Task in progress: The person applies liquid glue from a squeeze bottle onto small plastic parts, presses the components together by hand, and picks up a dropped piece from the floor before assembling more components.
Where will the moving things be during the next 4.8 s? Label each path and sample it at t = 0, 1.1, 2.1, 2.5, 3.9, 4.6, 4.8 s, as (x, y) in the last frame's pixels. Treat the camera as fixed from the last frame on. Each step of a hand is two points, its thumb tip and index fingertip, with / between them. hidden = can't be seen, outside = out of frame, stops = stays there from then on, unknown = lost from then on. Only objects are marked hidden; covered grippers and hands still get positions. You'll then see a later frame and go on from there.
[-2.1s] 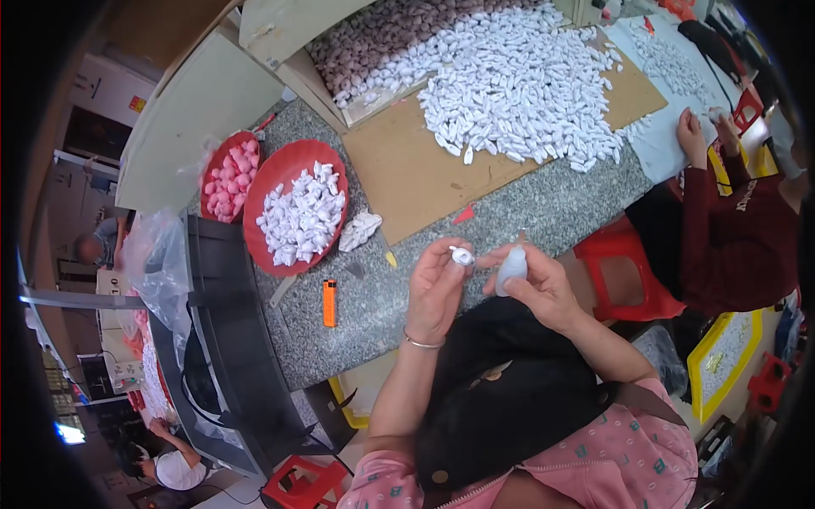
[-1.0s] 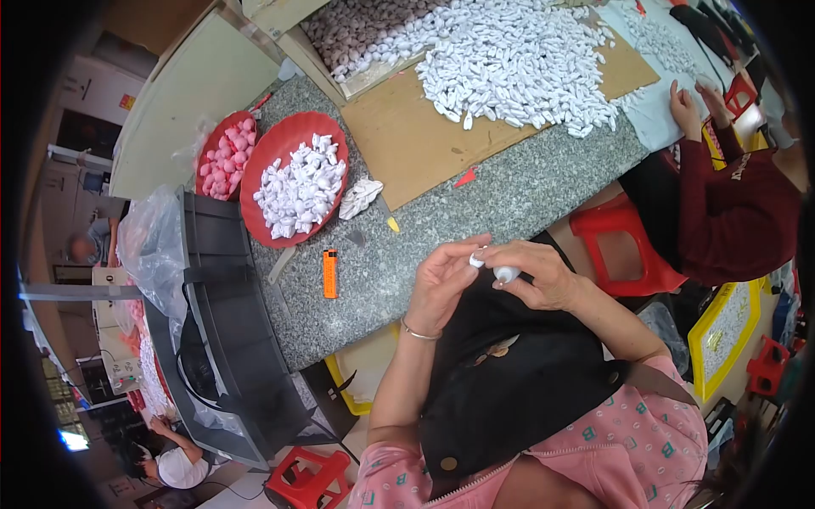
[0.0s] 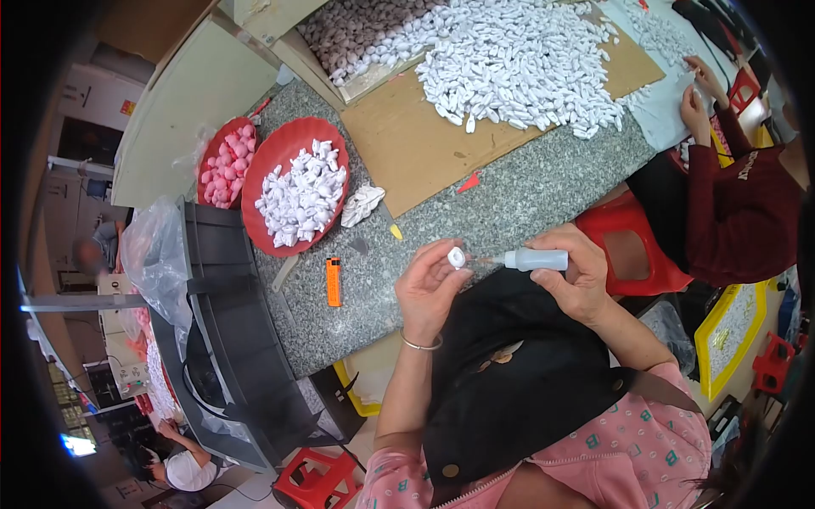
translucent glue squeeze bottle: (536, 260) (526, 257) (524, 256) (534, 212) (517, 201) stops
rounded white plastic part: (456, 257) (463, 257) (460, 258) (438, 248) (456, 262) (493, 273) (488, 279)
slim white plastic piece: hidden hidden hidden hidden (554, 219) (505, 270) (500, 277)
left hand: (467, 273)/(454, 243) (474, 273)/(460, 242) (467, 271)/(458, 242) (448, 261)/(435, 235) (465, 272)/(453, 249) (494, 285)/(491, 261) (484, 290)/(484, 272)
right hand: (528, 272)/(536, 246) (520, 270)/(525, 246) (520, 269)/(521, 250) (523, 231)/(525, 197) (562, 221)/(559, 210) (511, 273)/(508, 264) (506, 281)/(504, 273)

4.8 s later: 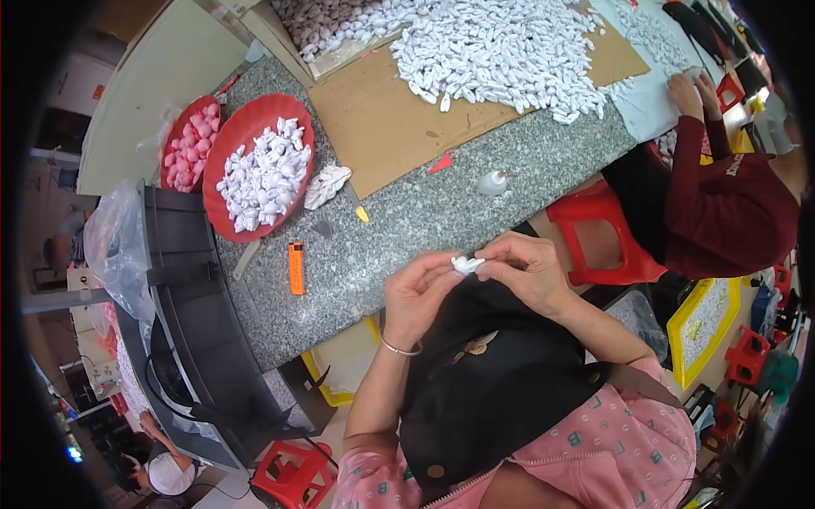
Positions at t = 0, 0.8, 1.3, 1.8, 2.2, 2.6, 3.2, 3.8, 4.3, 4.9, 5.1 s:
rounded white plastic part: (461, 265) (456, 277) (445, 260) hidden hidden hidden hidden hidden hidden hidden hidden
slim white plastic piece: (475, 263) (467, 278) (458, 266) hidden hidden hidden hidden hidden hidden hidden hidden
left hand: (457, 276)/(457, 258) (456, 283)/(457, 274) (442, 269)/(446, 256) (264, 228)/(251, 208) (332, 38)/(326, 18) (334, 4)/outside (371, 29)/(363, 19) (398, 132)/(399, 120) (351, 18)/outside outside outside
right hand: (481, 268)/(479, 259) (472, 279)/(471, 275) (463, 275)/(465, 263) (484, 200)/(491, 168) (489, 189)/(493, 171) (488, 189)/(492, 168) (490, 187)/(495, 166) (491, 191)/(497, 174) (491, 192)/(494, 172) stops

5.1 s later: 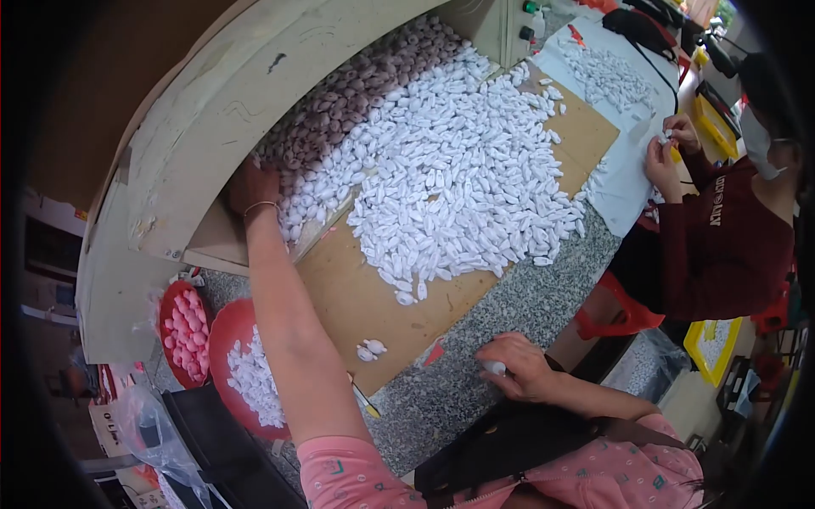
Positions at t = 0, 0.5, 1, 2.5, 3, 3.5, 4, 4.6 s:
translucent glue squeeze bottle: (495, 368) (494, 369) (496, 372) (493, 410) (491, 426) (507, 425) (531, 437) (521, 442)
rounded white plastic part: hidden hidden hidden (442, 394) (435, 411) (452, 410) (450, 424) (451, 428)
left hand: (266, 161)/(248, 154) (263, 159)/(251, 159) (286, 193)/(283, 189) (447, 399)/(439, 387) (445, 415)/(434, 401) (461, 419)/(450, 399) (461, 435)/(442, 414) (461, 435)/(444, 423)
right hand: (482, 373)/(482, 357) (483, 372)/(482, 358) (484, 376)/(485, 361) (486, 411)/(471, 382) (478, 434)/(463, 414) (499, 438)/(482, 410) (526, 437)/(533, 415) (518, 438)/(522, 422)

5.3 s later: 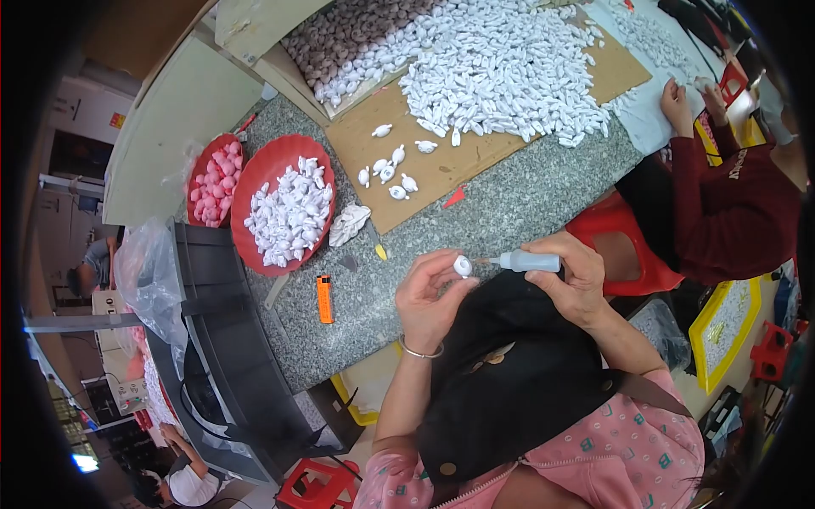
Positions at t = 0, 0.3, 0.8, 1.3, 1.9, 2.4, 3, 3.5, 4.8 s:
translucent glue squeeze bottle: (530, 261) (529, 261) (529, 260) (529, 261) (526, 264) (526, 262) (544, 228) (511, 214) (511, 214)
rounded white plastic part: (462, 266) (464, 263) (462, 262) (464, 263) (462, 261) (459, 261) (444, 255) (425, 254) (450, 272)
left hand: (472, 281)/(459, 255) (472, 279)/(460, 254) (472, 279)/(459, 254) (472, 279)/(460, 254) (468, 277)/(457, 253) (466, 274)/(455, 253) (451, 270)/(438, 247) (437, 269)/(419, 247) (459, 287)/(446, 264)

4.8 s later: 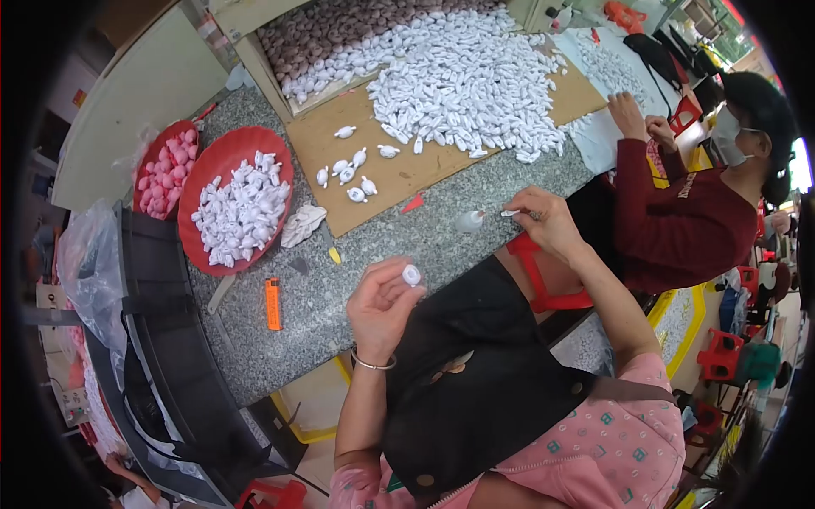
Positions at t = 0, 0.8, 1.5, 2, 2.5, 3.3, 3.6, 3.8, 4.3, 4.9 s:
translucent glue squeeze bottle: (469, 221) (469, 221) (469, 221) (469, 221) (469, 221) (469, 221) (469, 221) (469, 221) (476, 221) (475, 254)
rounded white plastic part: (411, 275) (419, 278) (441, 282) (448, 292) (444, 295) (438, 295) (436, 296) (425, 298) hidden hidden
slim white plastic piece: (509, 213) (517, 226) (457, 280) (463, 288) (458, 292) (450, 295) (448, 296) (438, 296) hidden hidden
rounded white plastic part: (388, 151) (388, 151) (388, 151) (388, 151) (388, 151) (388, 151) (388, 151) (388, 151) (388, 151) (412, 215)
left hand: (419, 291)/(407, 267) (426, 293)/(416, 268) (442, 293)/(437, 274) (452, 308)/(448, 282) (440, 304)/(443, 284) (433, 304)/(440, 284) (435, 305)/(438, 287) (427, 302)/(428, 283) (363, 176)/(362, 159) (412, 221)/(413, 204)
right hand: (518, 216)/(510, 210) (525, 227)/(521, 219) (467, 284)/(466, 274) (467, 292)/(464, 287) (464, 297)/(461, 290) (454, 298)/(455, 295) (451, 299)/(452, 295) (448, 300)/(448, 286) (467, 229)/(472, 209) (467, 266)/(454, 237)

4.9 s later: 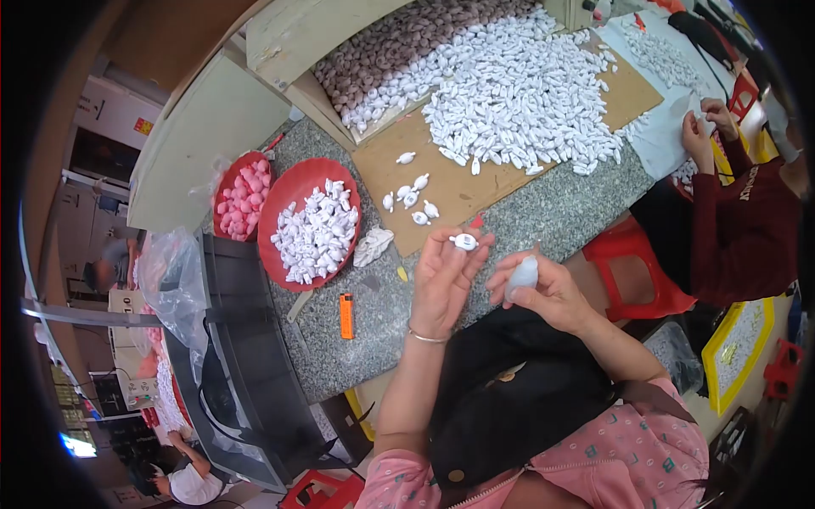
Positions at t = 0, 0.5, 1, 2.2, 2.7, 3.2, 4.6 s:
translucent glue squeeze bottle: (522, 277) (521, 274) (517, 274) (559, 289) (550, 293) (547, 293) (556, 280)
rounded white plastic part: (465, 241) (500, 282) (496, 287) (475, 282) (477, 286) stops
left hand: (462, 248)/(463, 231) (497, 294)/(496, 276) (494, 298)/(496, 275) (483, 296)/(470, 269) (484, 298)/(474, 274) (485, 299)/(477, 274) (487, 304)/(477, 275)
right hand: (513, 290)/(502, 262) (505, 285)/(503, 270) (498, 289)/(501, 272) (548, 303)/(556, 279) (540, 304)/(550, 282) (537, 305)/(546, 281) (547, 291)/(551, 269)

